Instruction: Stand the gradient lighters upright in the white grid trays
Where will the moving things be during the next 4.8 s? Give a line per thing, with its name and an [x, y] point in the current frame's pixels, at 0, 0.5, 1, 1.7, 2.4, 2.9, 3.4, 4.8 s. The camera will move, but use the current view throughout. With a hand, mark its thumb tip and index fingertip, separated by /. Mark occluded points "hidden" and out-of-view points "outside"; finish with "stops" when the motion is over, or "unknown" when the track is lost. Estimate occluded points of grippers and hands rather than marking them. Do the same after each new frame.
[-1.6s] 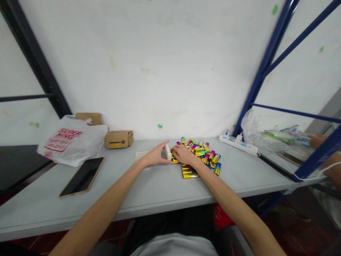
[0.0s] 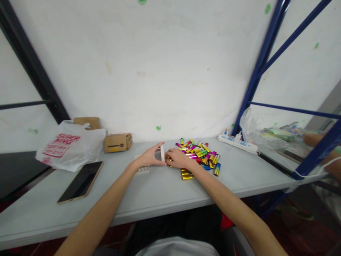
white grid tray: [163, 154] [157, 152] [152, 148] [151, 146] [154, 146] [157, 143] stops
white grid tray: [142, 165] [142, 165] [142, 165] [142, 165] [142, 165] [142, 165] [142, 165] [156, 160]
left hand: [165, 165]/[165, 142] [161, 162]/[159, 141] [157, 153]/[150, 142] [157, 151]/[144, 143] [152, 147]/[146, 145] [152, 145]/[151, 143] [141, 140]/[139, 144] [151, 158]/[153, 157]
right hand: [166, 161]/[166, 159] [167, 160]/[166, 158] [165, 160]/[165, 159] [165, 160]/[165, 158] [165, 160]/[165, 159] [166, 160]/[165, 159] [174, 145]/[175, 146] [178, 138]/[176, 137]

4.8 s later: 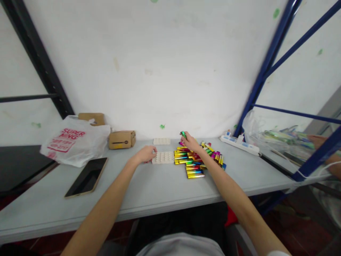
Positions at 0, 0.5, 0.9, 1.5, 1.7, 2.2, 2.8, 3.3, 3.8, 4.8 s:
white grid tray: [163, 157] [172, 159] stops
green-gold gradient lighter: [183, 134] [181, 142] [180, 143] [178, 145] [177, 143] [169, 147] [163, 150] stops
left hand: [155, 156]/[156, 155] [162, 156]/[165, 156] [166, 153]/[166, 156] [164, 165]/[162, 156] [165, 169]/[164, 156] [165, 168]/[163, 156] [165, 167]/[163, 158] [165, 167]/[160, 160] [165, 167]/[161, 158] [165, 167]/[162, 158]
right hand: [182, 137]/[180, 135] [174, 141]/[181, 147] [176, 142]/[181, 149] [174, 144]/[177, 150] [172, 143]/[174, 147] [167, 146]/[170, 151] [161, 154]/[165, 153] [186, 148]/[184, 150] [182, 142]/[181, 142] [172, 144]/[178, 150]

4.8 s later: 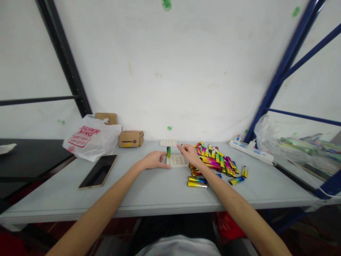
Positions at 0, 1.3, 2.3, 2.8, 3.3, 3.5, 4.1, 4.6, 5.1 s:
green-gold gradient lighter: [183, 146] [169, 153] stops
magenta-gold gradient lighter: hidden hidden hidden [186, 149] [186, 145] [186, 144] [186, 148] [183, 151] [176, 154]
right hand: [178, 146]/[184, 153] [171, 152]/[171, 154] [174, 151]/[174, 146] [189, 150]/[189, 149] [184, 147]/[186, 145] [184, 145]/[185, 142] [184, 140]/[187, 151] [181, 144]/[184, 154] [175, 150]/[175, 152]

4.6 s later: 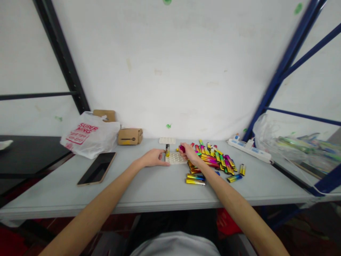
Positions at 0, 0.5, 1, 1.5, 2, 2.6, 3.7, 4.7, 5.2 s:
magenta-gold gradient lighter: [182, 149] [175, 152] [170, 154] [169, 153] stops
right hand: [180, 142]/[183, 152] [173, 147]/[174, 150] [171, 150]/[172, 152] [166, 155]/[170, 156] [183, 145]/[183, 147] [195, 155]/[192, 153] [192, 138]/[192, 143] [186, 140]/[190, 149] [181, 143]/[183, 148]

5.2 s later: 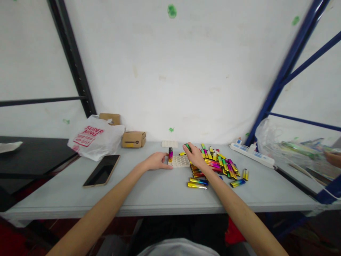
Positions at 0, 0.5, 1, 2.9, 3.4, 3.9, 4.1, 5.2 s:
green-gold gradient lighter: [188, 147] [176, 155] [171, 159] stops
magenta-gold gradient lighter: hidden hidden hidden hidden [197, 146] [192, 146] [192, 148] [175, 158]
right hand: [184, 146]/[186, 151] [177, 153]/[181, 158] [173, 159]/[174, 161] [193, 156]/[194, 157] [193, 145]/[192, 146] [188, 144]/[186, 148] [186, 146]/[189, 154] [172, 159]/[176, 162]

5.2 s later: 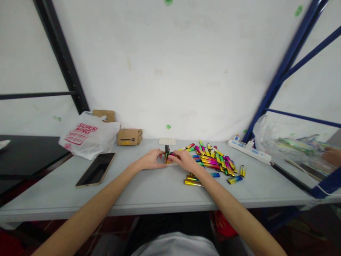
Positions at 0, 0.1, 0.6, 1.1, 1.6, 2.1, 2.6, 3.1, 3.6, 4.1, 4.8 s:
magenta-gold gradient lighter: hidden hidden hidden hidden [191, 146] [185, 143] [186, 147] [182, 147] [176, 154] stops
right hand: [169, 157]/[173, 160] [168, 158]/[172, 159] [167, 159]/[170, 158] [181, 145]/[183, 147] [194, 147]/[195, 147] [182, 145]/[183, 142] [181, 146]/[185, 153] [177, 147]/[179, 151] [173, 154]/[175, 158] [171, 156]/[175, 158] [193, 150]/[189, 146]

